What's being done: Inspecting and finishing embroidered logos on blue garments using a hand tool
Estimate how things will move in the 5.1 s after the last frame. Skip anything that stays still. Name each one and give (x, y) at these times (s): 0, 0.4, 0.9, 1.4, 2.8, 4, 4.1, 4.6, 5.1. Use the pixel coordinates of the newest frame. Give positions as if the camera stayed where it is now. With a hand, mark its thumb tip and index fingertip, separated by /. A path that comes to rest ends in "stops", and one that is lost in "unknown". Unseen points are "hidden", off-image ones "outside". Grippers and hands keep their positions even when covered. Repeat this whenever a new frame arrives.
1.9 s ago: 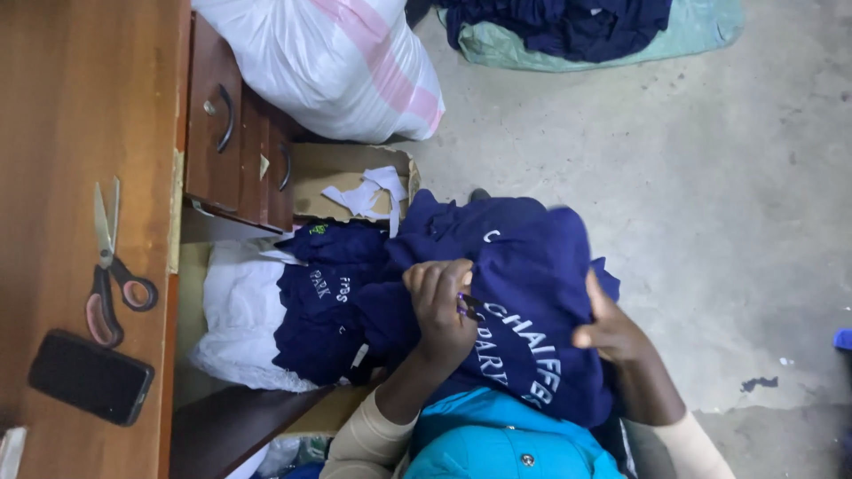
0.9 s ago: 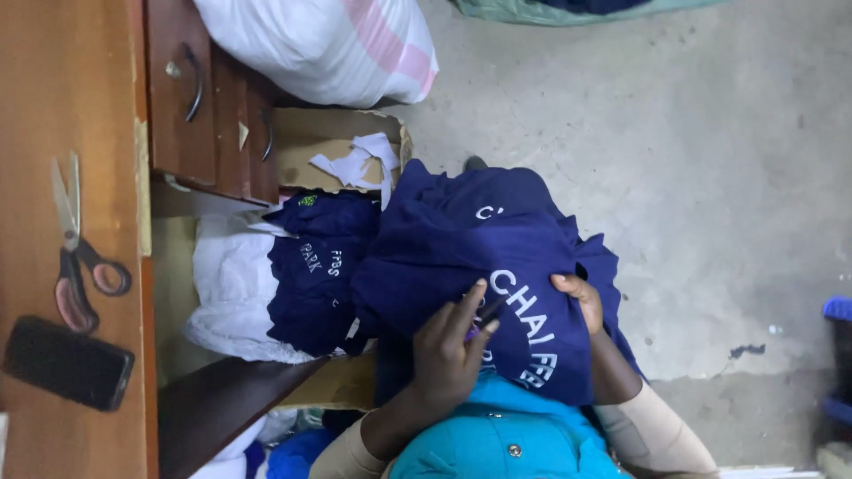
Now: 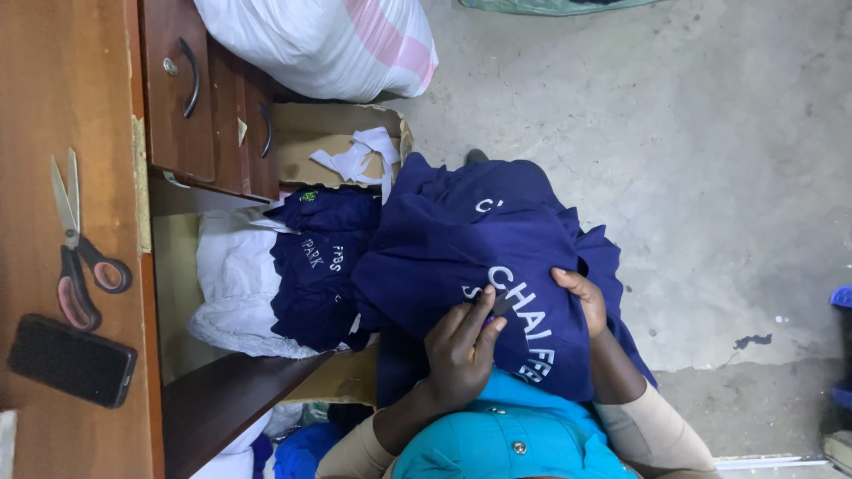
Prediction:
navy garment with large white CHAI FFBS SPARK embroidery: (487, 295) (488, 294) (489, 289) (492, 288) (491, 286) (502, 285) (503, 282) (499, 276) (498, 275)
small purple thread snips: (493, 314) (490, 303) (499, 317) (506, 323) (502, 319) (498, 284) (496, 286) (508, 320) (510, 316)
left hand: (499, 317)/(490, 287) (494, 311)/(485, 282) (504, 322)/(495, 290) (507, 334)/(502, 301) (504, 328)/(501, 300) (515, 284)/(504, 254) (516, 288)/(506, 255) (510, 330)/(509, 296) (507, 326)/(508, 298)
right hand: (564, 291)/(545, 283) (554, 282)/(542, 271) (556, 283)/(550, 270) (556, 277)/(545, 267) (555, 276)/(532, 268) (546, 344)/(545, 304) (545, 325)/(544, 308) (553, 278)/(543, 278) (553, 278)/(544, 274)

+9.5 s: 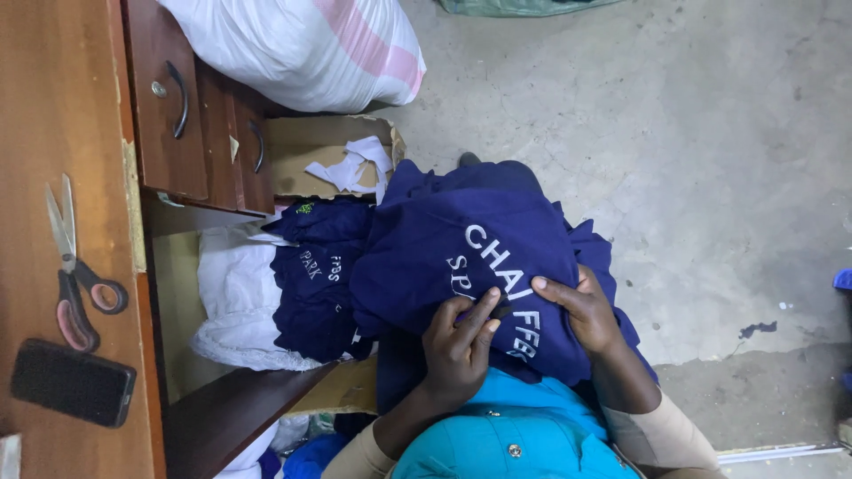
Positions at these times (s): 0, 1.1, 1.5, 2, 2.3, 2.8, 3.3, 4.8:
small purple thread snips: (494, 315) (493, 310) (489, 310) (492, 298) (509, 316) (502, 319) (488, 300) (511, 325)
left hand: (494, 321)/(494, 291) (486, 316)/(490, 292) (486, 312)/(490, 290) (496, 305)/(498, 278) (510, 329)/(512, 304) (511, 327)/(515, 302) (493, 305)/(490, 281) (510, 330)/(511, 303)
right hand: (538, 283)/(525, 273) (538, 281)/(525, 271) (537, 283)/(525, 274) (547, 330)/(533, 285) (549, 280)/(536, 271) (546, 261)/(535, 259) (550, 269)/(535, 261) (547, 285)/(531, 258)

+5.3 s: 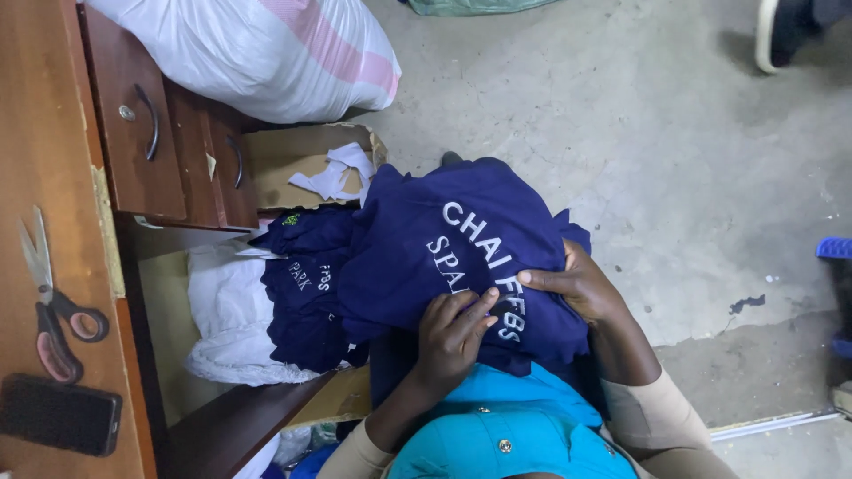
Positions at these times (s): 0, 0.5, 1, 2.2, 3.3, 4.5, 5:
small purple thread snips: (487, 311) (491, 314) (493, 314) (489, 305) (491, 295) stops
left hand: (495, 319)/(498, 290) (499, 318)/(501, 291) (497, 314)/(502, 298) (491, 312)/(495, 291) (500, 310)/(505, 285) (493, 304)/(495, 283) (496, 298)/(497, 275)
right hand: (522, 279)/(517, 249) (517, 277)/(513, 251) (514, 274)/(511, 251) (518, 276)/(512, 250) (537, 269)/(527, 242) (544, 257)/(530, 246) (537, 307)/(519, 258)

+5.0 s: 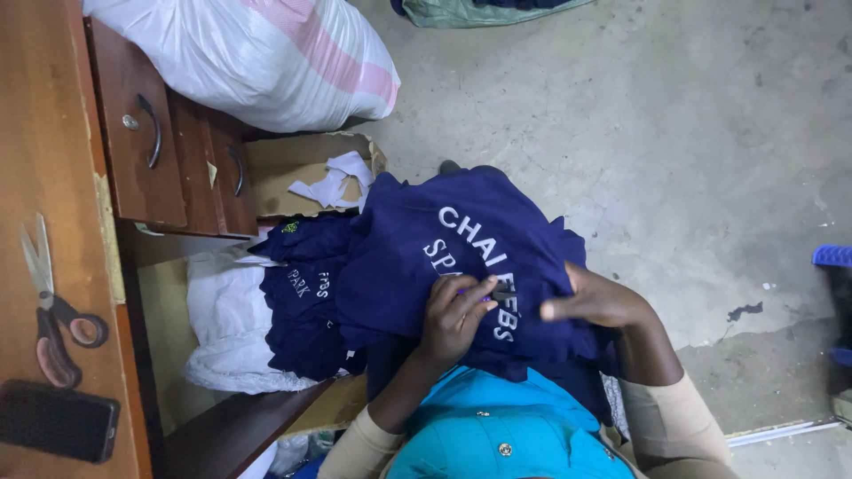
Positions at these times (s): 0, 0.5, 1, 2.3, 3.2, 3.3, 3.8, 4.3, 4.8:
small purple thread snips: (493, 295) (495, 299) (476, 288) (493, 311) (494, 314) (491, 312) (491, 313) (488, 311) (482, 304)
left hand: (497, 301)/(498, 278) (505, 307)/(506, 281) (489, 291)/(483, 266) (495, 319)/(497, 295) stops
right hand: (538, 311)/(520, 263) (537, 259)/(554, 220) (573, 293)/(604, 308) (550, 283)/(533, 275) (564, 288)/(546, 276) (565, 289)/(548, 278) (561, 285)/(543, 277) (564, 295)/(550, 282) (561, 285)/(541, 279)

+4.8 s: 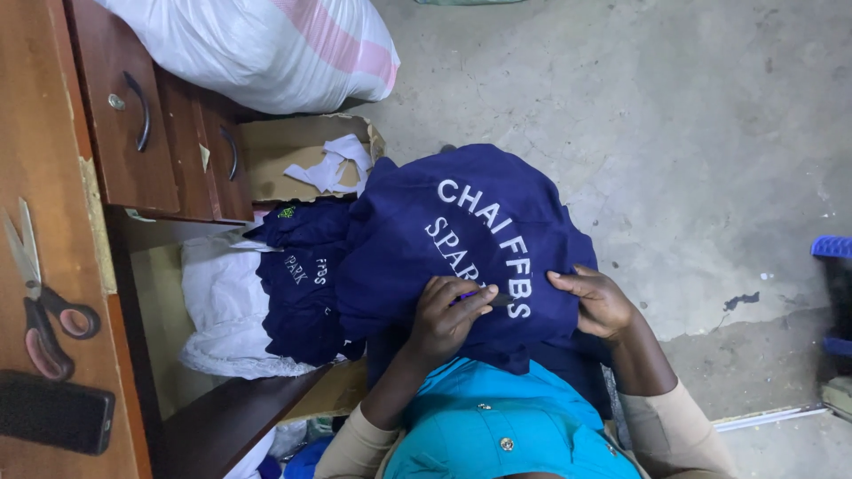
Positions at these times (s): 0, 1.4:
navy garment with large white CHAI FFBS SPARK embroidery: (467, 251) (469, 275)
small purple thread snips: (482, 297) (402, 270)
left hand: (491, 306)/(498, 288) (427, 272)/(423, 250)
right hand: (561, 277)/(540, 271) (541, 254)/(538, 235)

